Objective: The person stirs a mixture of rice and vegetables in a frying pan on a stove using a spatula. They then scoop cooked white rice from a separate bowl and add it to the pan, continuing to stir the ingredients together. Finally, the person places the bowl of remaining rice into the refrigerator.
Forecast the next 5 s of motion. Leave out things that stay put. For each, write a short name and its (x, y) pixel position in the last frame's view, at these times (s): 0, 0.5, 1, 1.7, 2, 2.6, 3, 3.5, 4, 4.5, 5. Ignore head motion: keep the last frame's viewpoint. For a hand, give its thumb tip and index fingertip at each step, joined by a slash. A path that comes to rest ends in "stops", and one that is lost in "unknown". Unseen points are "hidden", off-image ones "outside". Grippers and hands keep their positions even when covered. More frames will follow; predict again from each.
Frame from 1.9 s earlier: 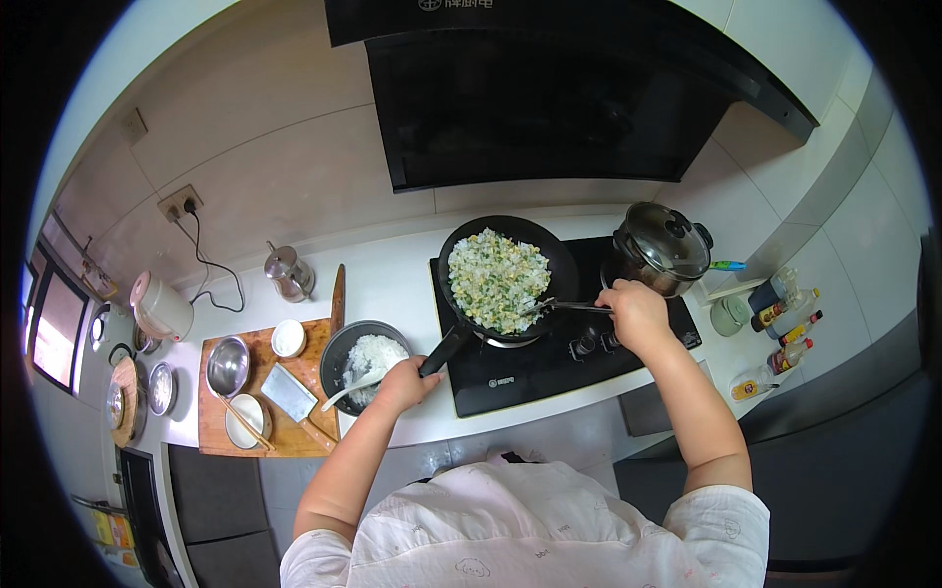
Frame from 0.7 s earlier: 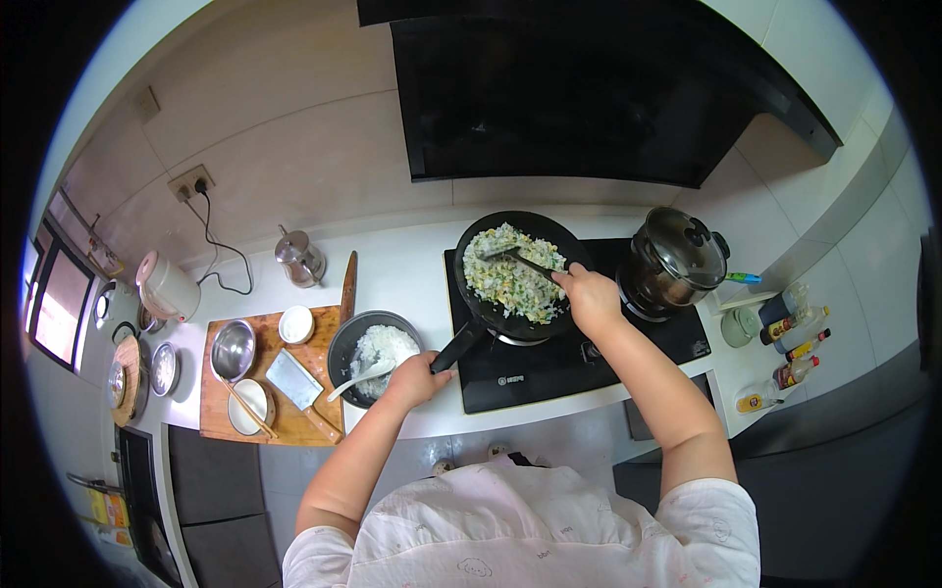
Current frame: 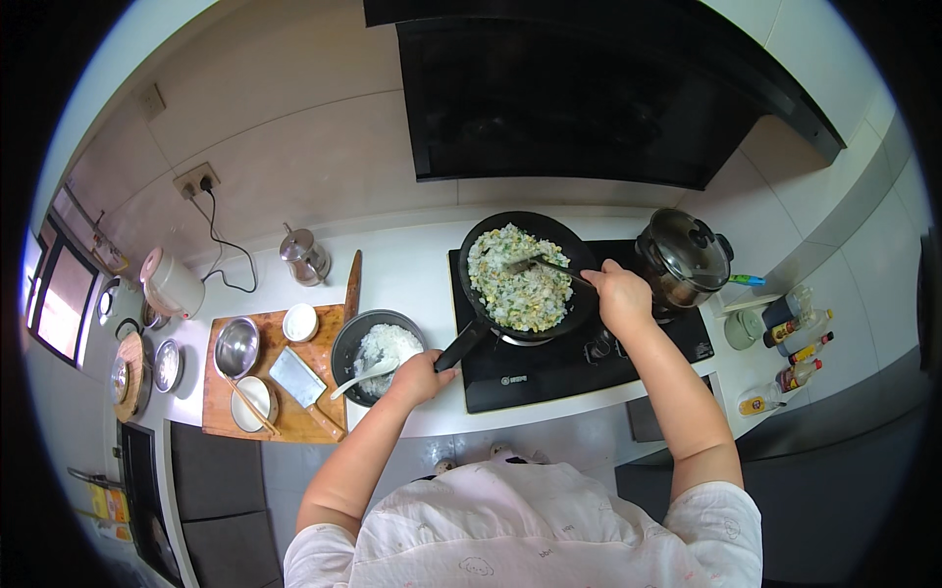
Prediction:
metal spatula with dark handle: (553, 268) (545, 271) (539, 262) (554, 312) (555, 310) (552, 310) (568, 311) (541, 307) (596, 276) (591, 284) (561, 270)
right hand: (603, 286)/(586, 274) (584, 292)/(575, 286) (577, 286)/(572, 278) (611, 336)/(598, 327) (615, 335)/(597, 320) (610, 337)/(593, 323) (633, 333)/(614, 321) (595, 338)/(577, 322) (648, 304)/(642, 285) (635, 290)/(624, 284) (613, 284)/(601, 276)

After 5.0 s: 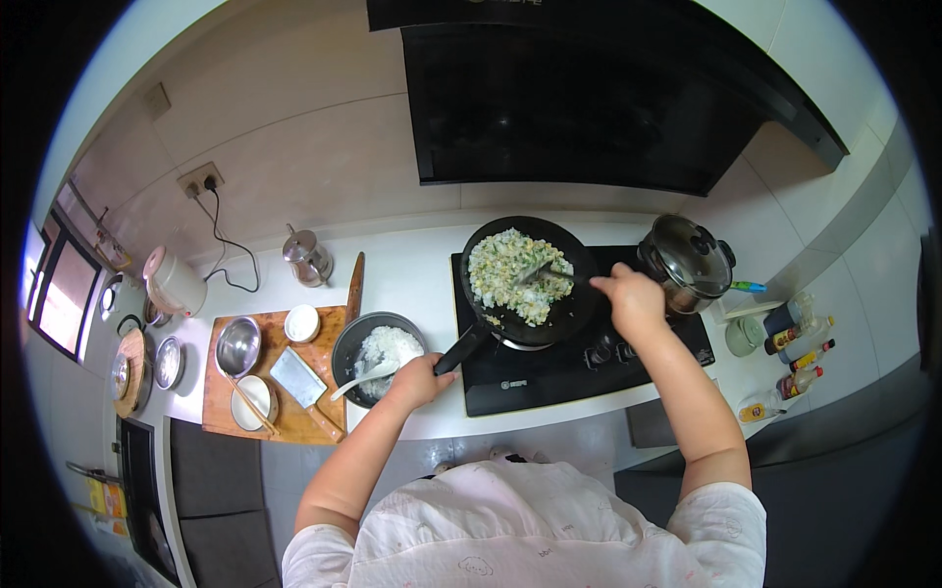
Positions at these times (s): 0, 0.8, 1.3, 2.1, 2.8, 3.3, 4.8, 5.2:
metal spatula with dark handle: (559, 275) (542, 258) (560, 265) (572, 301) (586, 310) (580, 322) (541, 261) (539, 257)
right hand: (611, 289)/(599, 282) (586, 274)/(574, 265) (621, 285)/(600, 272) (632, 322)/(614, 311) (647, 335)/(626, 319) (641, 337)/(620, 324) (585, 280)/(569, 269) (588, 281)/(569, 267)

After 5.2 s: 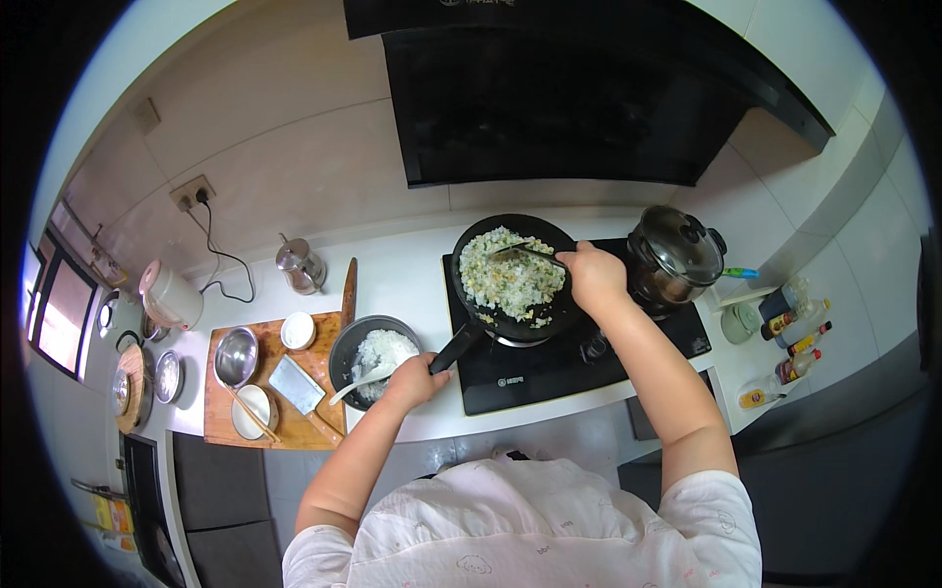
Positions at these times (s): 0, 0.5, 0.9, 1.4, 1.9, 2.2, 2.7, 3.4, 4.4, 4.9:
metal spatula with dark handle: (531, 253) (576, 270) (580, 279) (586, 275) (586, 282) (584, 288) (589, 276) (593, 288) (568, 307) (574, 274)
right hand: (580, 275)/(561, 262) (623, 294)/(612, 274) (627, 306)/(617, 287) (634, 307)/(626, 288) (634, 309)/(626, 290) (632, 313)/(623, 293) (633, 310)/(626, 291) (626, 293)/(632, 301) (606, 304)/(611, 319) (625, 298)/(621, 278)

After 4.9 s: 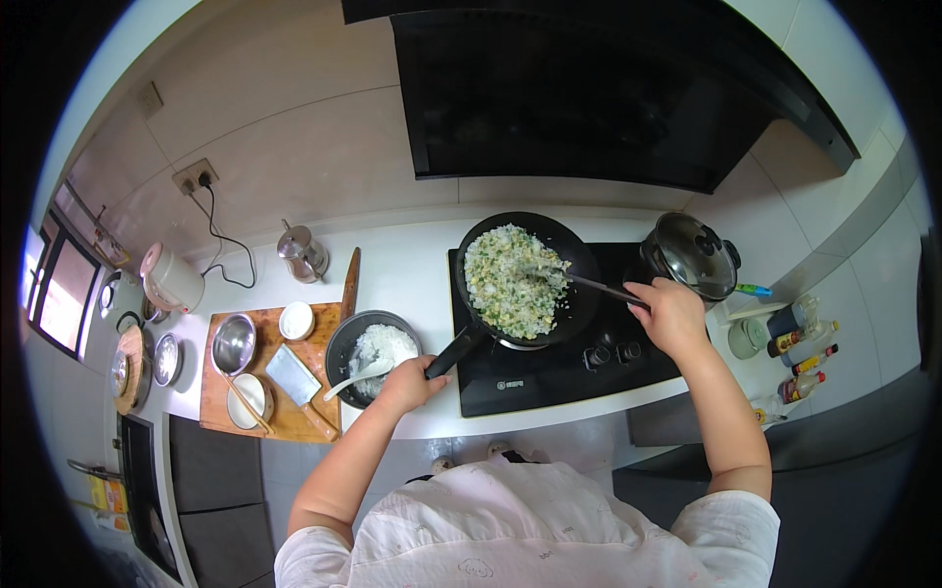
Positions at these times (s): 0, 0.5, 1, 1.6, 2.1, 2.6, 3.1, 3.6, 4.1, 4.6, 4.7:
metal spatula with dark handle: (583, 282) (580, 313) (570, 311) (537, 291) (541, 283) (594, 252) (533, 286) (572, 260) (566, 272) (572, 268) (570, 279)
right hand: (634, 312)/(632, 291) (630, 330)/(618, 311) (623, 326)/(612, 309) (584, 305)/(573, 294) (593, 298)/(586, 282) (628, 256)/(637, 256) (595, 306)/(580, 293) (615, 286)/(604, 268) (614, 285)/(601, 271) (621, 283)/(607, 269) (614, 287)/(602, 272)

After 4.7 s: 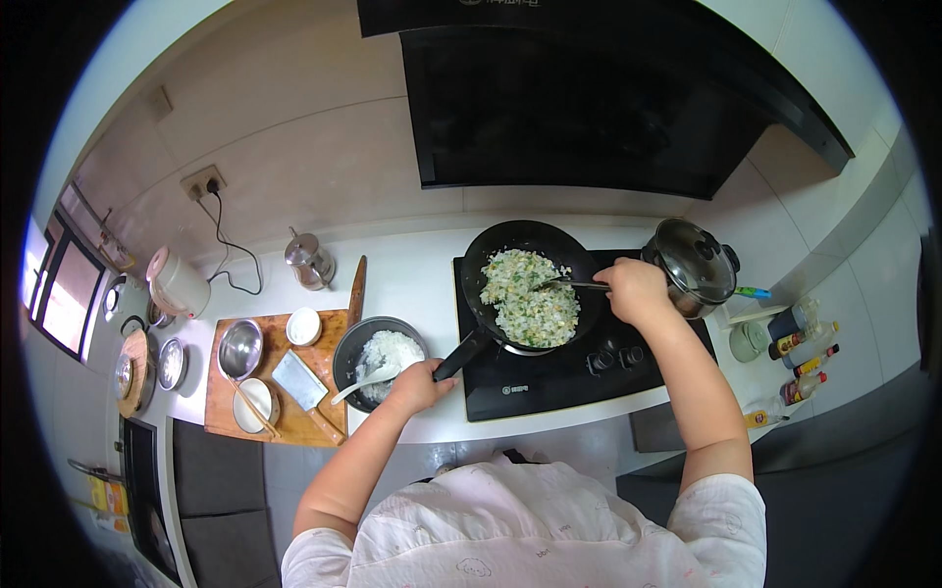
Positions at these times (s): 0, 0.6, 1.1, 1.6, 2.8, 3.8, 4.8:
metal spatula with dark handle: (570, 284) (565, 272) (568, 280) (580, 317) (589, 286) (593, 291) (562, 273)
right hand: (613, 291)/(601, 276) (612, 283)/(599, 267) (611, 293)/(600, 277) (624, 330)/(613, 315) (631, 305)/(622, 289) (640, 310)/(630, 294) (597, 303)/(598, 284)

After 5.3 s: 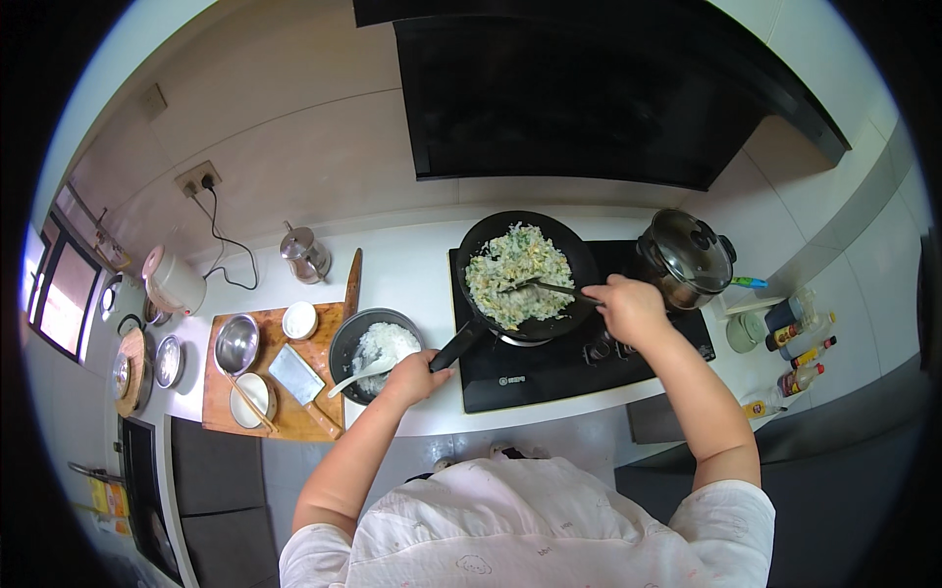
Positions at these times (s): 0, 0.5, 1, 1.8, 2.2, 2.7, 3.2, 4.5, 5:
metal spatula with dark handle: (551, 287) (542, 255) (549, 269) (582, 314) stops
right hand: (605, 307)/(590, 291) (590, 283)/(576, 268) (596, 291)/(579, 277) (634, 332)/(617, 316) (640, 335)/(623, 320) (633, 337)/(616, 323) (643, 338)/(624, 324) stops

